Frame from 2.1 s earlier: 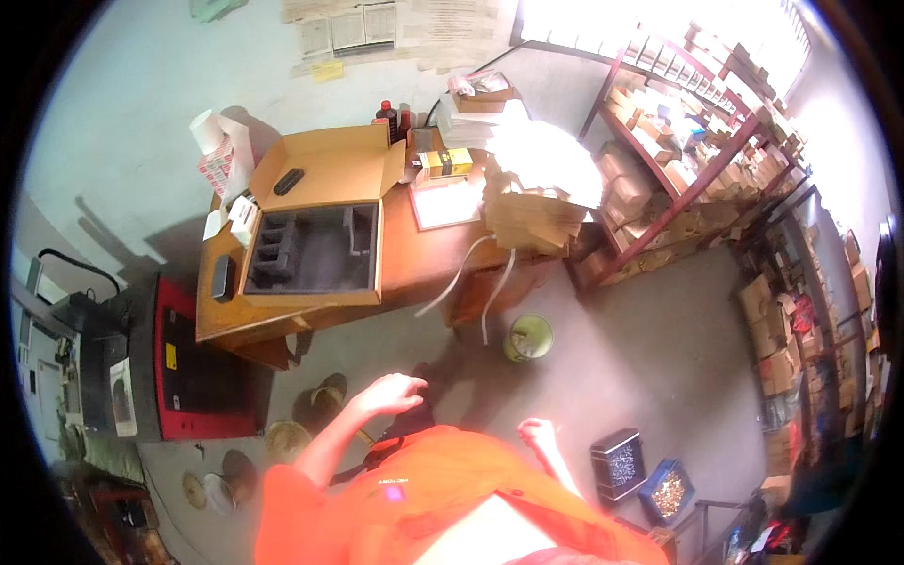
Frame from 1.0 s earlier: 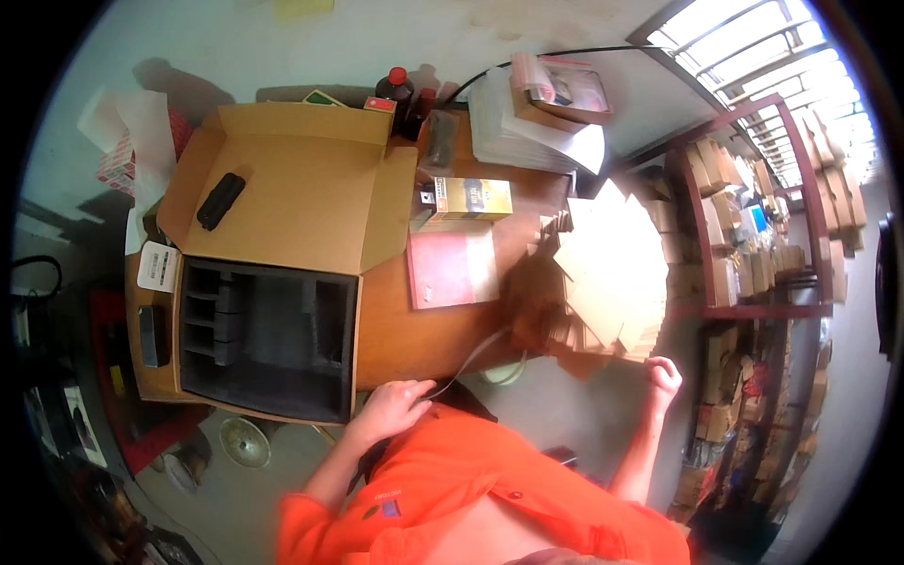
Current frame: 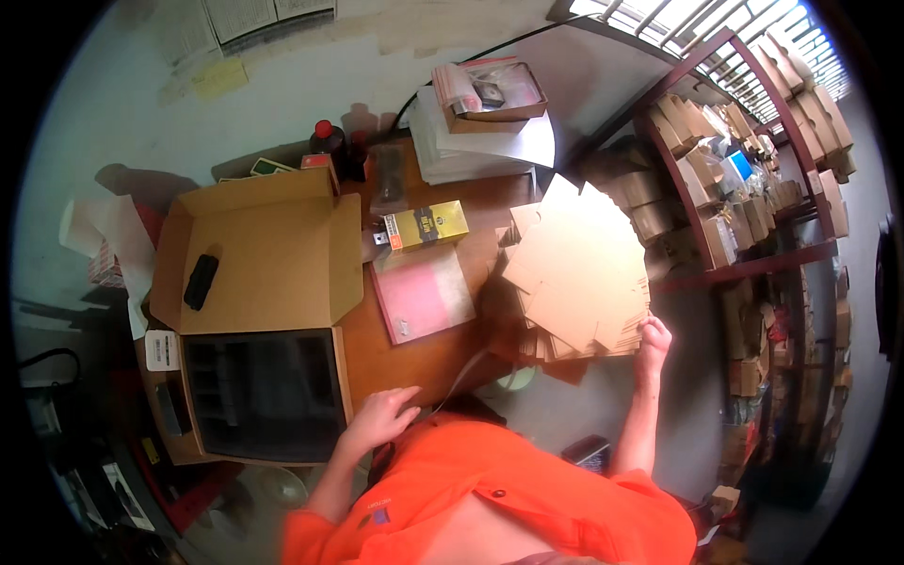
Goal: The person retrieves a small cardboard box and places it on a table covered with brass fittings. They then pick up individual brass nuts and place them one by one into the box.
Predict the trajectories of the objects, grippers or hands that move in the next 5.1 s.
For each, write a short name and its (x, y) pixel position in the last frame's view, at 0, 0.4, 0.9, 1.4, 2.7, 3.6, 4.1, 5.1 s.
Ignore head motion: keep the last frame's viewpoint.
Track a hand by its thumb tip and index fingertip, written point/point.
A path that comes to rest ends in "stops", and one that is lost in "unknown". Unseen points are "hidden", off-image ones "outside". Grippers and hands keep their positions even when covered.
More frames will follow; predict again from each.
bundle of pink plastic bags: (487, 88) (487, 88) (487, 88) (489, 89) (604, 262) (580, 256) stops
left hand: (417, 410)/(416, 389) (443, 388)/(445, 368) (448, 402)/(453, 384) (459, 382)/(457, 360) (450, 130)/(444, 118) (458, 124)/(450, 120) (462, 124)/(453, 122) (466, 124)/(456, 123)
right hand: (643, 328)/(640, 326) (645, 335)/(638, 333) (675, 306)/(668, 301) (532, 93)/(539, 84) (642, 269)/(634, 262) (491, 114)/(499, 115) (483, 115)/(493, 112) (499, 122)/(495, 104)

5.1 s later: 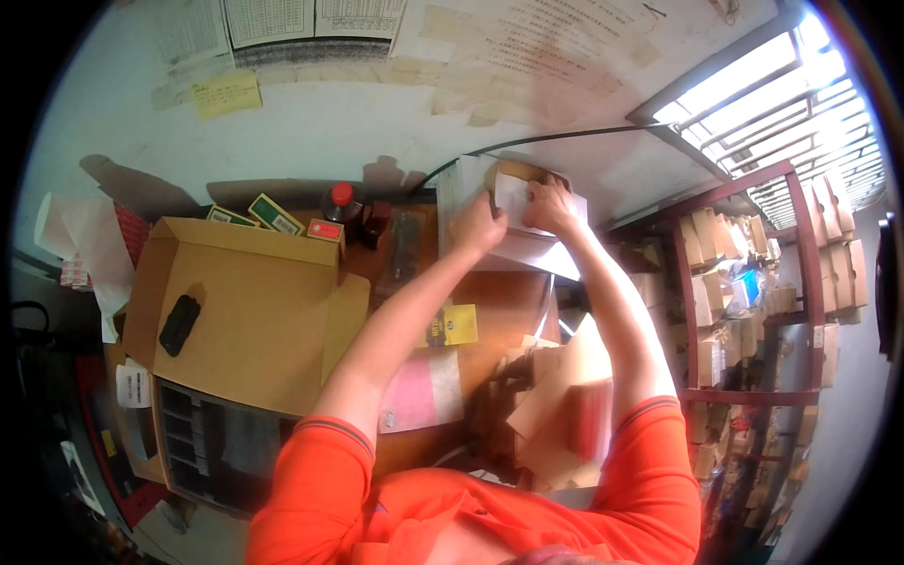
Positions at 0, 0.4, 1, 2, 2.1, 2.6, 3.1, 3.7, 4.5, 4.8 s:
right hand: (535, 213)/(535, 188) (535, 203)/(540, 184) (534, 198)/(535, 178) (528, 188)/(538, 195) (536, 186)/(545, 193) (542, 200)/(551, 200) (541, 194)/(547, 203) (542, 188)/(545, 194) (547, 187)/(550, 195) (554, 191)/(554, 193)

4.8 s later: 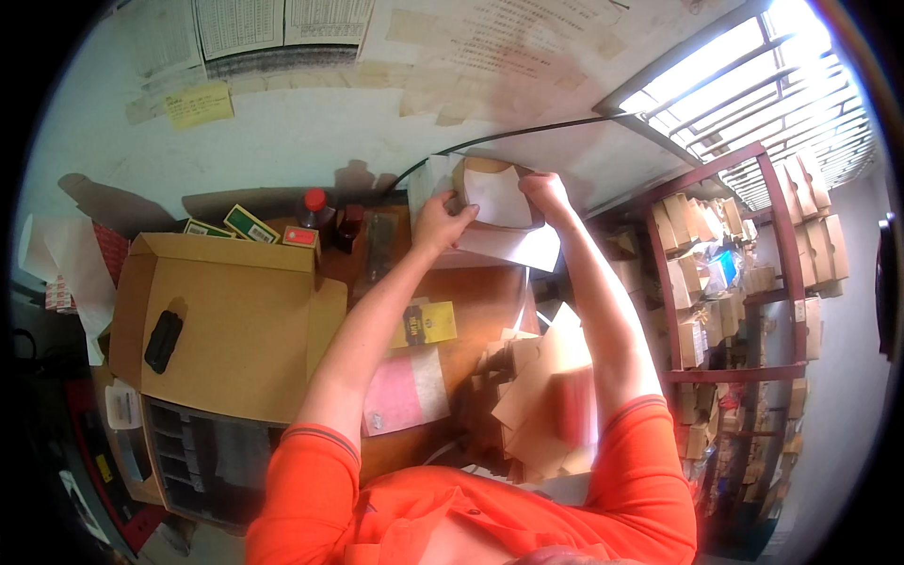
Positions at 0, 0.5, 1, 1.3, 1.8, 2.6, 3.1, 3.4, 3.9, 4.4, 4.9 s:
stack of white paper sheets: (496, 196) (498, 193) (505, 186) (502, 167) (346, 408) outside outside outside outside hidden hidden
left hand: (477, 209)/(456, 195) (475, 208)/(456, 195) (440, 236)/(432, 218) (326, 319)/(319, 298) (384, 466)/(415, 438) outside outside outside outside unknown
right hand: (523, 186)/(523, 188) (522, 204)/(503, 199) (519, 199)/(513, 194) (527, 168)/(521, 170) (454, 437)/(412, 418) outside outside outside outside outside unknown

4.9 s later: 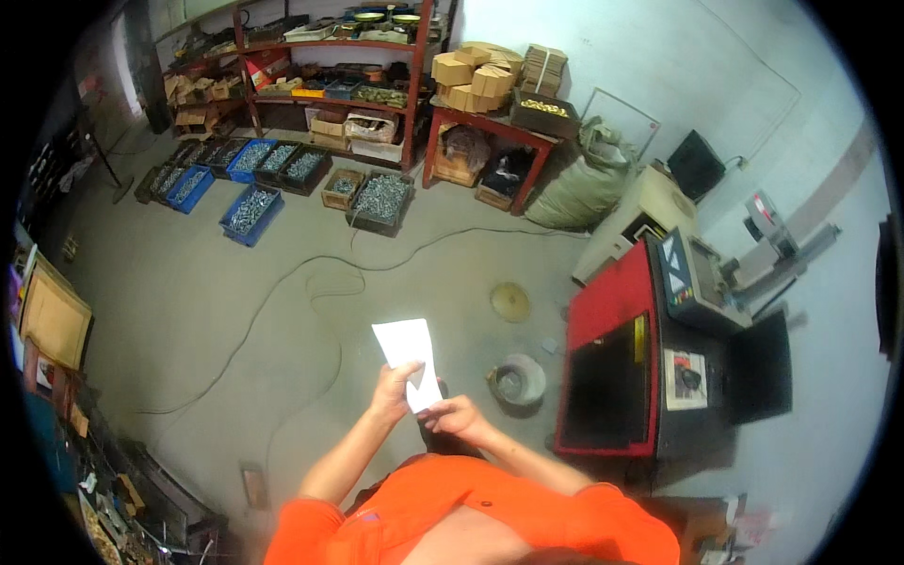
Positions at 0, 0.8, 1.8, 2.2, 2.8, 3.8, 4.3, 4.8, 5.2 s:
stack of white paper sheets: (408, 362) (426, 154) (453, 106) (457, 102) (454, 108) (448, 107) (435, 106) stops
fanned stack of nested cardboard boxes: (477, 97) (477, 97) (477, 97) (477, 97) (477, 97) (485, 97) (489, 105) (489, 107) (484, 117)
left hand: (419, 361)/(420, 353) (427, 148)/(430, 151) (455, 106)/(454, 106) (460, 102)/(459, 102) (458, 107)/(454, 108) (453, 106)/(449, 107) (444, 110)/(439, 109) stops
right hand: (439, 418)/(420, 411) (445, 182)/(438, 181) (519, 89)/(511, 89) (525, 75)/(522, 73) (507, 74)/(502, 71) (503, 77)/(493, 77) (511, 83)/(504, 86) (512, 91)/(508, 93) (500, 69)/(489, 62)

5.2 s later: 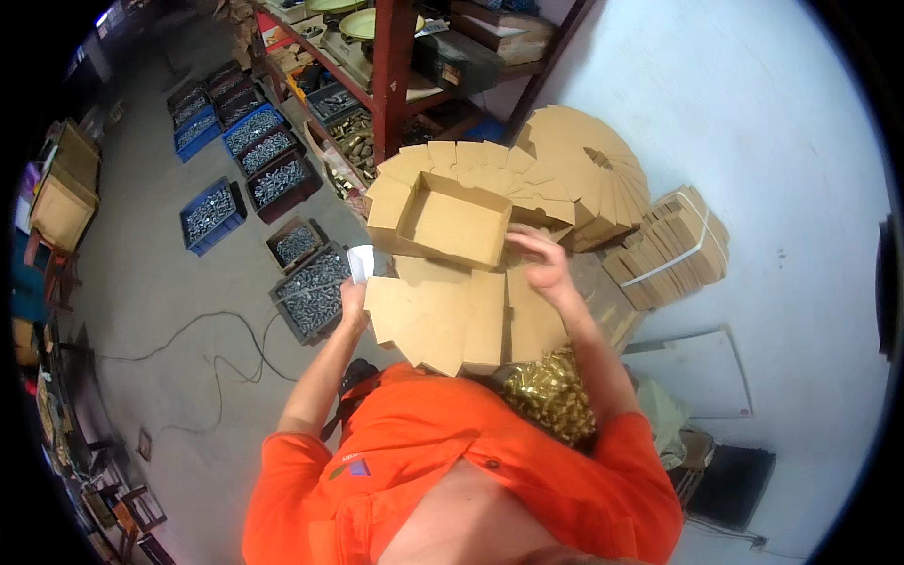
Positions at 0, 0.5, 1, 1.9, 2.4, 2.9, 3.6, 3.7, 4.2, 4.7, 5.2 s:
stack of white paper sheets: (362, 264) (364, 267) (359, 268) (329, 278) (241, 356) (183, 489) outside outside outside hidden hidden
fanned stack of nested cardboard boxes: (459, 319) (457, 322) (462, 321) (451, 330) (351, 368) (216, 455) (165, 518) (166, 525) (141, 543) (120, 544) hidden
open empty cardboard tray box: (455, 222) (429, 214) (584, 218) hidden hidden hidden hidden hidden hidden hidden hidden
single small cardboard box: hidden hidden hidden hidden hidden (161, 399) (105, 488) (108, 498) hidden hidden hidden
left hand: (367, 282)/(371, 276) (371, 286)/(376, 278) (368, 286)/(371, 280) (339, 299)/(341, 297) (252, 369)/(257, 366) (192, 493)/(197, 488) outside/(189, 564) outside outside unknown
right hand: (526, 273)/(513, 238) (471, 285)/(463, 263) (608, 285)/(595, 266) (563, 331)/(544, 326) (448, 329)/(434, 330) (197, 395)/(202, 403) (109, 471)/(113, 480) (108, 482)/(112, 491) (95, 506)/(99, 512) unknown

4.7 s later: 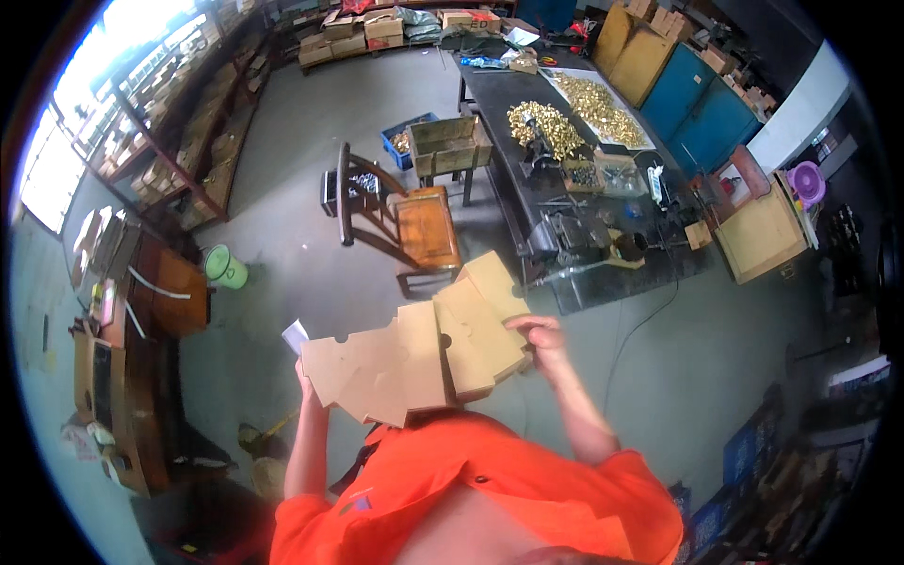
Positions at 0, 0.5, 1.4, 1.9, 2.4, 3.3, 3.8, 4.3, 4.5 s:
stack of white paper sheets: (297, 338) (319, 186) (421, 77) (456, 45) (418, 129) (504, 99) (521, 99) (557, 64) (559, 80)
fanned stack of nested cardboard boxes: (414, 356) (407, 220) (478, 122) (534, 79) (526, 79) stops
single small cardboard box: (496, 285) (482, 154) (547, 76) (578, 96) (562, 76) stops
left hand: (313, 346)/(324, 344) (326, 197)/(338, 195) (435, 85)/(437, 90) (464, 49)/(465, 51) (421, 124)/(424, 125) (496, 108)/(498, 108) (516, 101)/(516, 104) (415, 124)/(415, 129) (393, 139)/(394, 144)
right hand: (528, 340)/(508, 327) (506, 182)/(492, 186) (547, 94)/(542, 94) (572, 102)/(571, 100) (550, 86)/(549, 81) (524, 105)/(515, 96) (539, 113)/(528, 107) (562, 76)/(559, 77) (562, 87)/(561, 88)

